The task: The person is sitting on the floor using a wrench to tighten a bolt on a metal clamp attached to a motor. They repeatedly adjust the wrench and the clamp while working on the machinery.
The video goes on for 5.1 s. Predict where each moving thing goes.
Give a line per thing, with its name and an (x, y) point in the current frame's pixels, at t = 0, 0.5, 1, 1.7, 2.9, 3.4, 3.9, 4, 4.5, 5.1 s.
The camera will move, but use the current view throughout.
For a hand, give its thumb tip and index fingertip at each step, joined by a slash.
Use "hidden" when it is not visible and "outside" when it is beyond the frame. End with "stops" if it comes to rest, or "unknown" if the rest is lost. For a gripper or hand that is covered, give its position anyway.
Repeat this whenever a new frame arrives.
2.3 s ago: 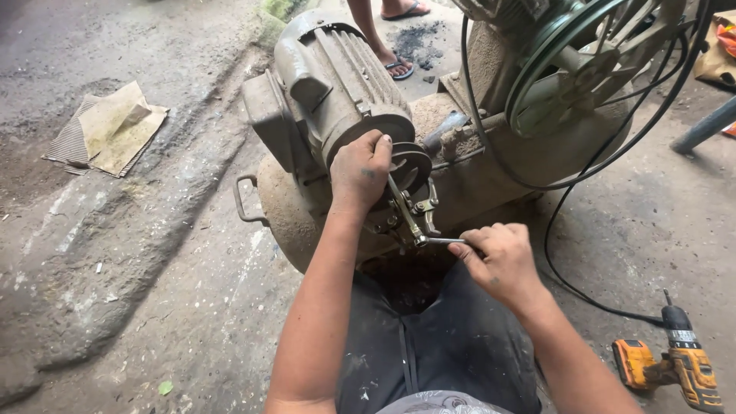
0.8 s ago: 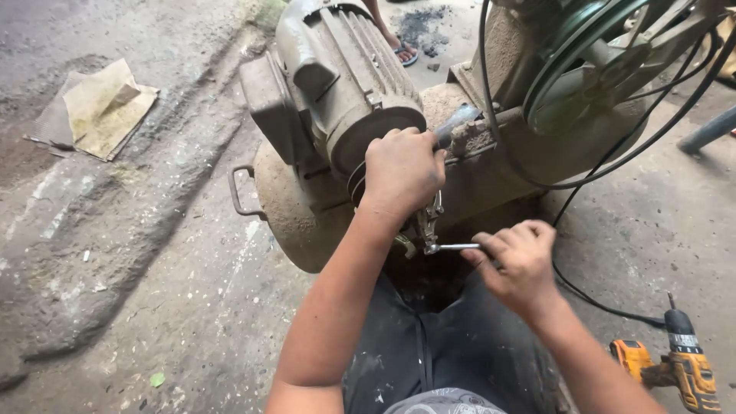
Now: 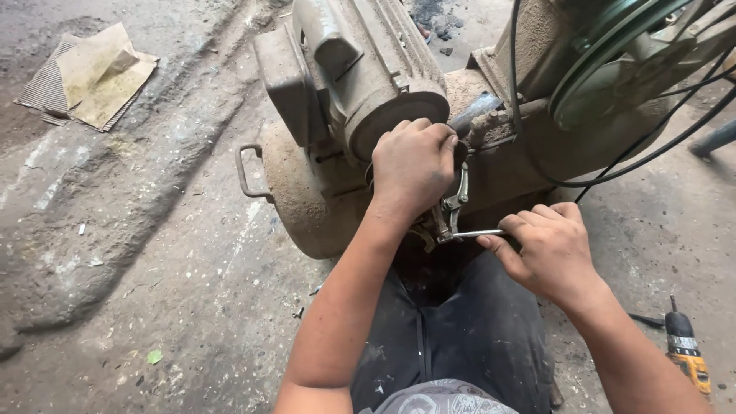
silver combination wrench: (488, 233) (486, 235) (540, 208) (501, 270) (487, 257) (500, 262) (505, 254) (508, 249) (507, 237) (492, 275)
three-jaw metal gear puller clamp: (442, 212) (438, 204) (430, 206) (446, 219) (442, 222) (402, 208) (440, 219) (441, 216) (435, 213) (444, 209)
small dark motor pulley: (416, 167) (429, 165) (418, 166) (408, 165) (398, 170) (406, 164) (393, 172) (386, 177) (428, 173) (381, 173)
left hand: (452, 141)/(450, 140) (420, 144)/(427, 139) (389, 161)/(396, 152) (475, 136)/(474, 148) (468, 134)/(465, 151) (476, 133)/(476, 150) (469, 134)/(461, 145) (461, 140)/(453, 141) (419, 153)/(417, 150) (450, 140)/(447, 136)
right hand: (482, 238)/(503, 230) (480, 241)/(503, 232) (546, 206)/(559, 201) (476, 265)/(469, 257) (461, 254)/(454, 248) (470, 256)/(463, 253) (482, 247)/(475, 245) (495, 242)/(483, 242) (557, 230)/(543, 230) (520, 283)/(512, 288)

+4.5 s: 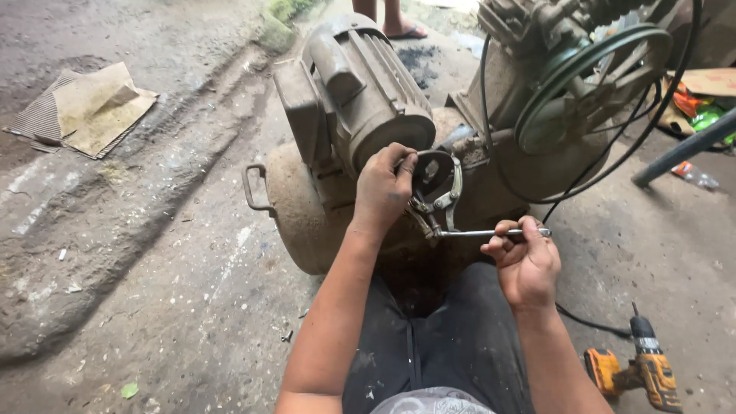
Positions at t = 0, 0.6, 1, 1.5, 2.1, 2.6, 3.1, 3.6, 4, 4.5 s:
silver combination wrench: (490, 233) (483, 247) (480, 232) (485, 241) (529, 239) (479, 249) (480, 250) (466, 257) (466, 253) (472, 242)
three-jaw metal gear puller clamp: (430, 207) (436, 210) (435, 225) (434, 212) (432, 207) (435, 221) (433, 216) (435, 217) (432, 209) (421, 206)
small dark motor pulley: (423, 174) (380, 181) (392, 183) (432, 170) (428, 172) (390, 182) (378, 187) (380, 187) (426, 170) (408, 172)
left hand: (416, 157)/(414, 155) (438, 152)/(435, 150) (455, 155)/(451, 168) (433, 159)/(430, 157) (423, 153)/(424, 153) (446, 153)/(447, 158) (441, 152)/(439, 148) (443, 152)/(439, 150) (426, 153)/(425, 151) (377, 176)/(382, 163)
right hand: (530, 225)/(519, 225) (505, 248)/(499, 258) (504, 220)/(497, 229) (519, 237)/(507, 236) (567, 232)/(569, 230) (480, 248)/(488, 248) (497, 250)/(499, 250) (466, 267)/(473, 257) (477, 266)/(477, 275) (500, 237)/(495, 243)

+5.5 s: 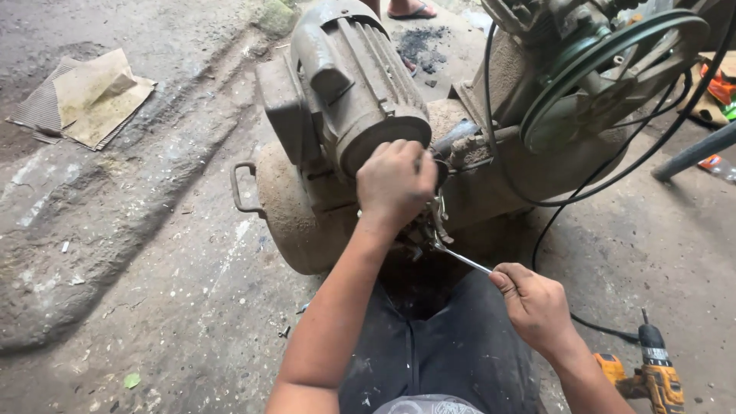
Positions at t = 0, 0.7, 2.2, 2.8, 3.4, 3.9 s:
silver combination wrench: (477, 267) (542, 274) hidden hidden hidden hidden
small dark motor pulley: (428, 175) (421, 176) hidden (432, 170) (413, 178) (411, 177)
dark-handled ratchet wrench: hidden hidden hidden (536, 240) (515, 260) (504, 319)
left hand: (426, 155)/(418, 169) (393, 163)/(398, 173) (438, 141)/(422, 154) (418, 146)/(409, 172) (379, 156)/(381, 178) (368, 160)/(368, 184)
right hand: (496, 277)/(497, 275) (554, 292)/(560, 282) (526, 354)/(525, 352) (561, 253)/(543, 248) (515, 262)/(532, 277) (519, 338)/(536, 296)

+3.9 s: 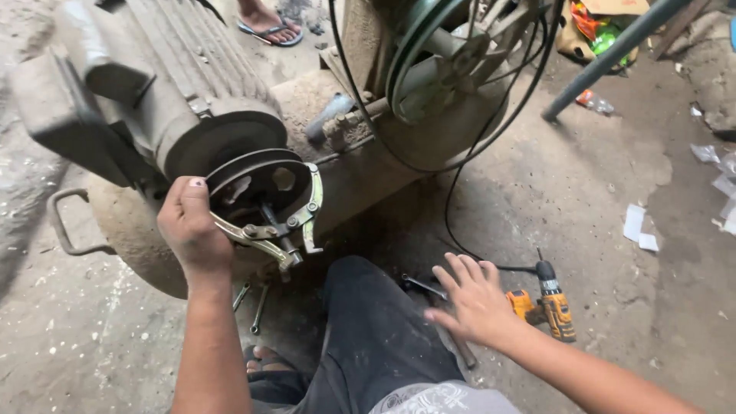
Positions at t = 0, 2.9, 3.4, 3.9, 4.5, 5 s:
silver combination wrench: hidden hidden (450, 294) (438, 289) (390, 246) (337, 265)
three-jaw metal gear puller clamp: (279, 230) (274, 229) (280, 237) (280, 219) (265, 226) (261, 236)
small dark motor pulley: (258, 190) (249, 189) (255, 191) (258, 179) (242, 180) (234, 186)
left hand: (192, 183)/(201, 211) (181, 191)/(196, 220) (207, 179)/(202, 185) (216, 161)/(193, 169) (175, 170)/(194, 202) (175, 176)/(186, 210)

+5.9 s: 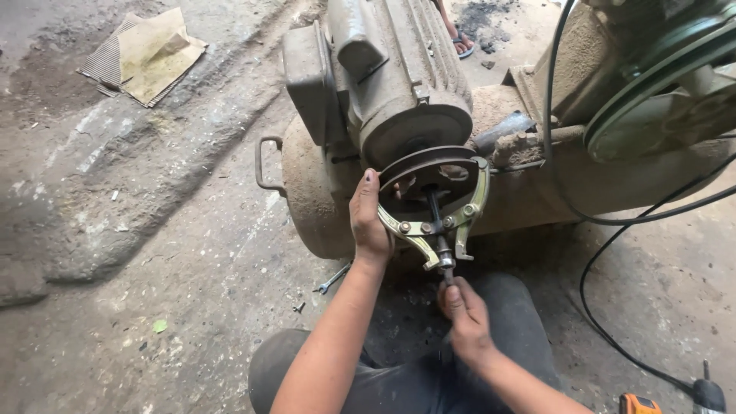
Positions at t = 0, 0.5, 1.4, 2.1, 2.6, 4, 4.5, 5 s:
silver combination wrench: (451, 285) (434, 321) (490, 274) (484, 284) (488, 272) (478, 278) (497, 266) (491, 265)
left hand: (368, 173)/(389, 184) (372, 172)/(389, 170) (422, 163)/(401, 171) (348, 173)/(364, 164) (423, 159)/(421, 172) (373, 171)/(376, 199) (425, 173)/(387, 199) (407, 178)/(383, 207)
right hand: (452, 288)/(442, 302) (433, 328)/(431, 331) (490, 277)/(508, 284) (483, 289)/(484, 286) (488, 279)/(499, 265) (478, 285)/(477, 279) (499, 268)/(512, 265) (492, 266)/(506, 271)

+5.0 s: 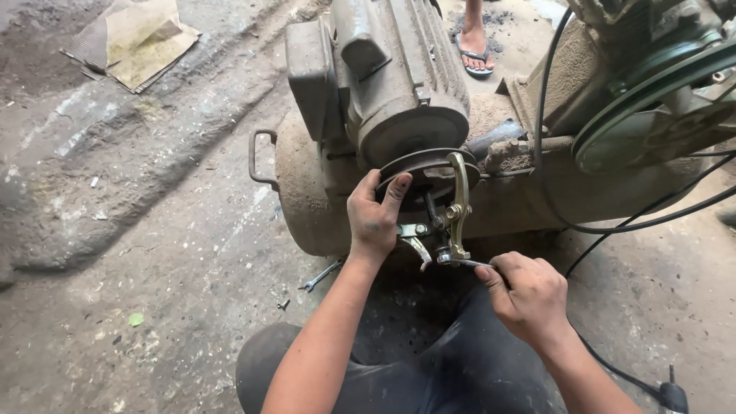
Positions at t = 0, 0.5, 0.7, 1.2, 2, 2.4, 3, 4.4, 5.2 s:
silver combination wrench: (481, 266) (482, 269) (481, 269) (491, 266) (485, 333) (529, 297) (482, 298) (510, 294) (513, 303)
left hand: (406, 176)/(380, 204) (375, 181)/(391, 203) (372, 185)/(392, 204) (370, 180)/(376, 168) (419, 159)/(403, 176) (451, 156)/(416, 169) (511, 177)/(449, 156) (432, 166)/(415, 157) (403, 178)/(397, 171)
right hand: (482, 267)/(494, 272) (485, 273)/(499, 281) (484, 272)/(498, 282) (489, 273)/(510, 277) (495, 345)/(489, 333) (525, 303)/(515, 293) (469, 302)/(466, 291) (521, 313)/(538, 298) (529, 323)/(530, 305)

